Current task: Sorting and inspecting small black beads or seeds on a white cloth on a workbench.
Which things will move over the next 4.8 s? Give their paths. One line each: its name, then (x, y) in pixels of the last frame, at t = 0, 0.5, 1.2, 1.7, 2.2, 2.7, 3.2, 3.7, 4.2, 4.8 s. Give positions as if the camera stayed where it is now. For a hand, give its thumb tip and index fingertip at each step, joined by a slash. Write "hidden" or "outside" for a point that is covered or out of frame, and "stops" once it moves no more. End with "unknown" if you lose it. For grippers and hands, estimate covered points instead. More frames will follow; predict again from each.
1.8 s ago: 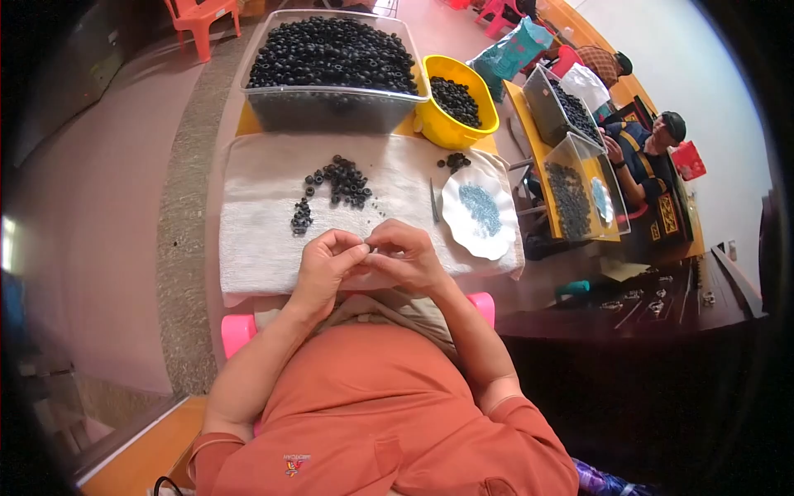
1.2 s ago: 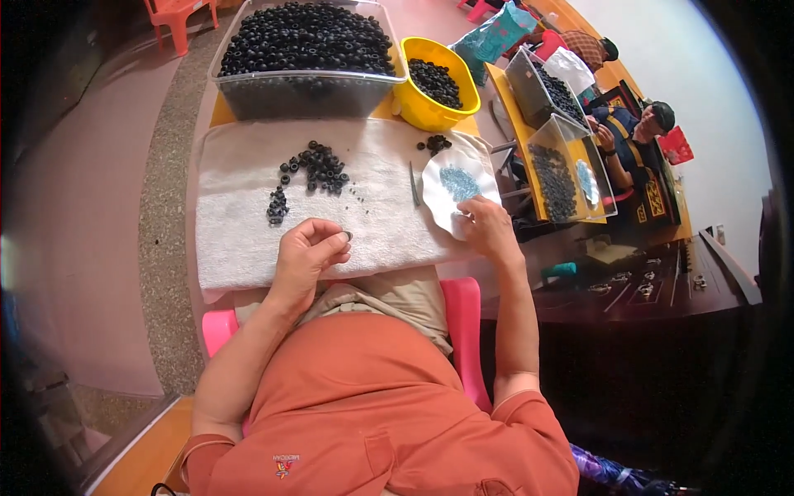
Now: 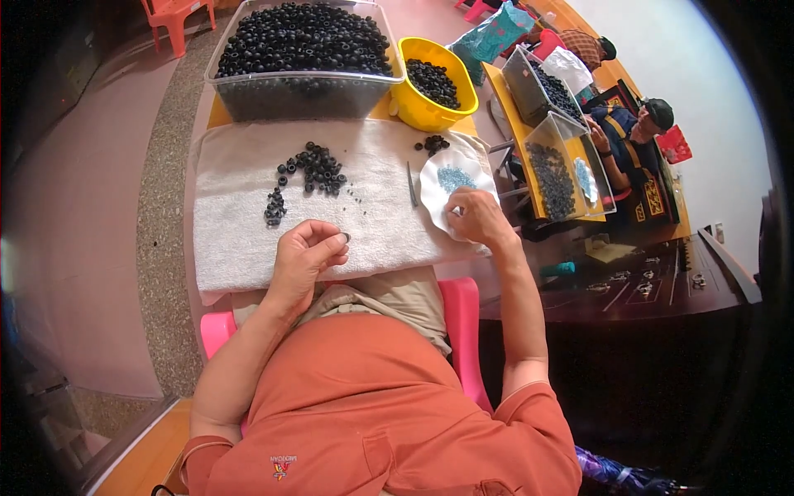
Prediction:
tiny pale blue insert: hidden hidden hidden hidden hidden hidden (411, 198) (350, 233) hidden hidden
left hand: (340, 238)/(337, 233) (341, 237)/(338, 233) (341, 238)/(338, 234) (341, 238)/(338, 234) (341, 237)/(338, 234) (342, 238)/(338, 234) (343, 238)/(340, 235) (346, 242)/(344, 237) (356, 256)/(349, 244) (344, 241)/(336, 233)
right hand: (453, 212)/(452, 210) (450, 212)/(449, 208) (447, 213)/(443, 207) (452, 204)/(449, 198) (452, 209)/(450, 205) (448, 212)/(446, 207) (418, 206)/(413, 200) (354, 237)/(353, 236) (364, 252)/(361, 251) (351, 251)/(346, 233)

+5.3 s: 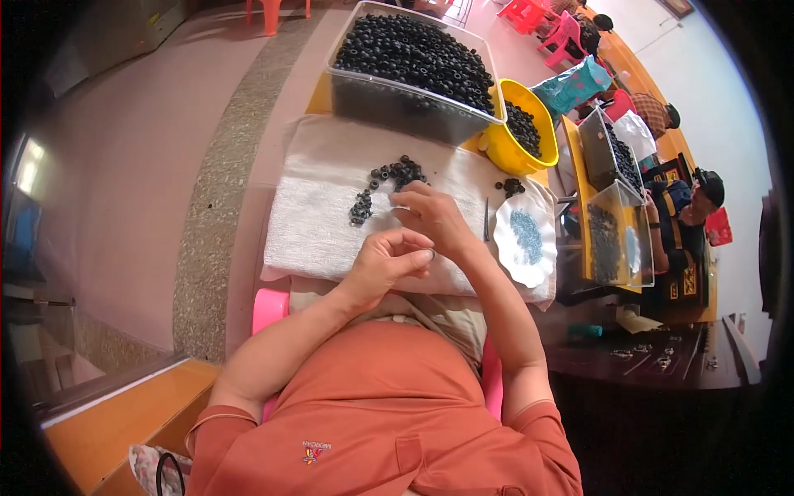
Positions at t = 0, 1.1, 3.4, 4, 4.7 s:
small black ring cap: hidden (380, 191) (426, 246) hidden hidden
left hand: (426, 254)/(430, 245) (430, 261)/(433, 253) (423, 258)/(417, 243) stops
right hand: (404, 215)/(396, 198) (388, 196)/(387, 188) (427, 271)/(426, 245) (417, 263)/(422, 240) (422, 255)/(425, 241)

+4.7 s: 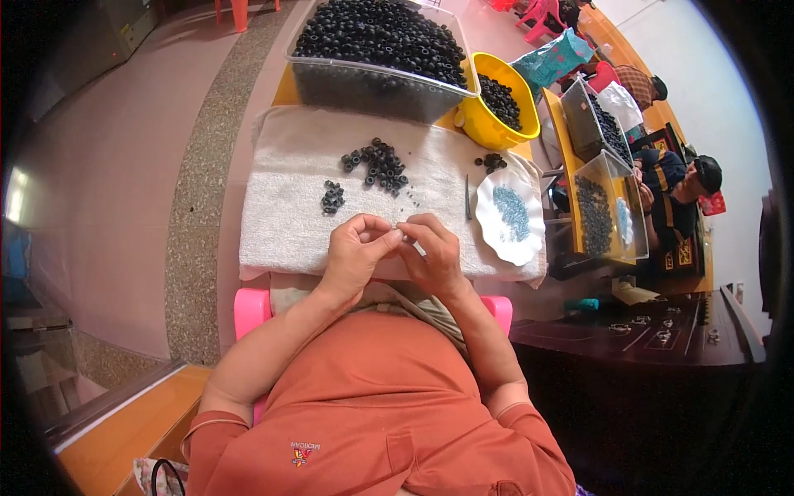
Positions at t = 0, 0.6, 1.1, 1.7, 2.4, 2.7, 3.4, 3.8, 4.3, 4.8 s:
small black ring bead: hidden hidden hidden hidden hidden (369, 184) (393, 225) stops
right hand: (400, 241)/(403, 226) (406, 239)/(411, 221) (412, 234)/(420, 217) (516, 116)/(521, 108) (389, 194)/(388, 179) (379, 193)/(373, 176) (398, 238)/(398, 220) (397, 242)/(395, 225) (401, 247)/(400, 233) (395, 244)/(401, 226)

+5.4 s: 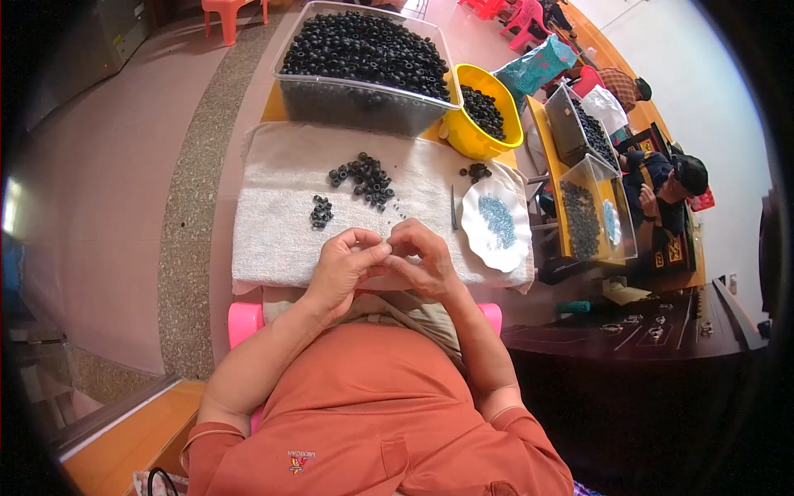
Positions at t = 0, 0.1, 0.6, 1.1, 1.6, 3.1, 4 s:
right hand: (386, 259)/(391, 243) (386, 260)/(391, 243) (386, 260)/(388, 245) (388, 263)/(388, 248) (385, 261)/(389, 243) (491, 239)/(490, 233) (491, 245)/(489, 240)

